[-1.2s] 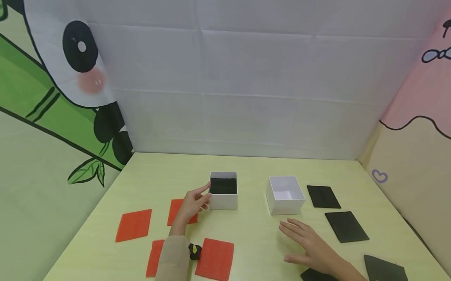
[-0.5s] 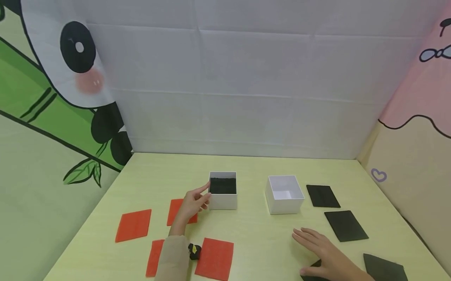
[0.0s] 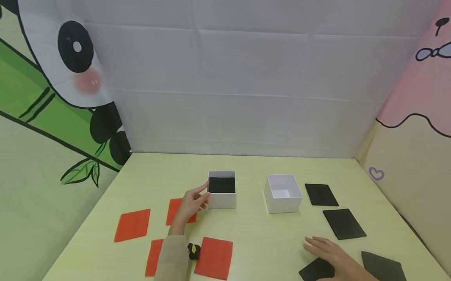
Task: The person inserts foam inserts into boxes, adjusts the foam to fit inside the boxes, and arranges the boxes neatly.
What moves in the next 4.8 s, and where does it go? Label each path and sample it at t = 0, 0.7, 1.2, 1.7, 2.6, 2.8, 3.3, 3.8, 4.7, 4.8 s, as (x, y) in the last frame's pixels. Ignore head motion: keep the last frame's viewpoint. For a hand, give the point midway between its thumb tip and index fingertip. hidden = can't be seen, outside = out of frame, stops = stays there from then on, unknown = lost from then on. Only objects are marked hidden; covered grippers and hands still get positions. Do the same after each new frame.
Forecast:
black foam square: (317, 272) (317, 272) (319, 271) (319, 270) (319, 270) (319, 268) (316, 259) (302, 243) (282, 223) (280, 222)
right hand: (300, 262) (314, 280) outside (317, 277) (317, 272) (318, 268) (313, 251) (299, 235) (281, 216) (279, 215)

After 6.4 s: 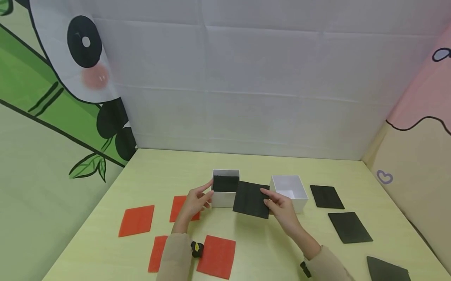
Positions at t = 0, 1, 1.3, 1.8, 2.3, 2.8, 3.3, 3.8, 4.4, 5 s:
black foam square: (252, 200) (238, 181) (233, 177) (230, 177) (226, 176) stops
right hand: (256, 195) (240, 177) (236, 172) (232, 172) (228, 170) (226, 171) (227, 173) (228, 175) (227, 171) (228, 169)

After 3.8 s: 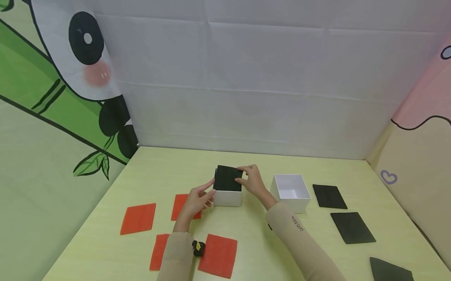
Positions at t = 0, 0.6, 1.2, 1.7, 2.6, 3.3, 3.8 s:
right hand: (230, 174) (230, 169) (230, 168) (230, 171) (224, 171) (207, 178) (207, 183)

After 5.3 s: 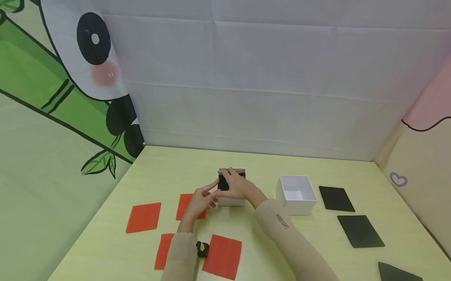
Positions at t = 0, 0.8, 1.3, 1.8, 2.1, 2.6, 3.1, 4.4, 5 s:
right hand: (210, 182) (215, 181) (223, 180) (235, 182) (242, 185) (252, 191) (260, 200) (299, 222) (323, 229)

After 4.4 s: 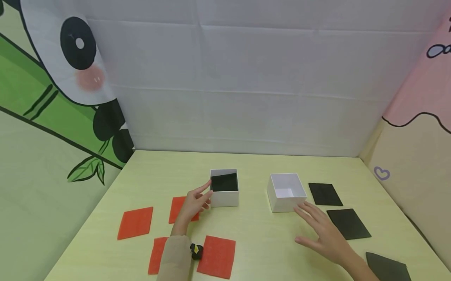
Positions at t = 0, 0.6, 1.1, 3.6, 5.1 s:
black foam square: (388, 268) (388, 268) (388, 268) (383, 268) (344, 238)
right hand: (287, 222) (310, 228) (327, 236) (373, 264) (346, 232)

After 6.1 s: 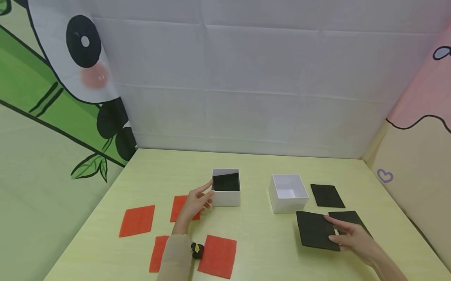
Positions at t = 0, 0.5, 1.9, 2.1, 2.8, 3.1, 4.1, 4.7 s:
black foam square: (317, 231) (307, 228) (275, 216) (269, 213) (255, 194) (251, 188) (235, 175) (228, 175)
right hand: (319, 226) (309, 223) (277, 211) (271, 208) (257, 189) (253, 183) (238, 169) (231, 167)

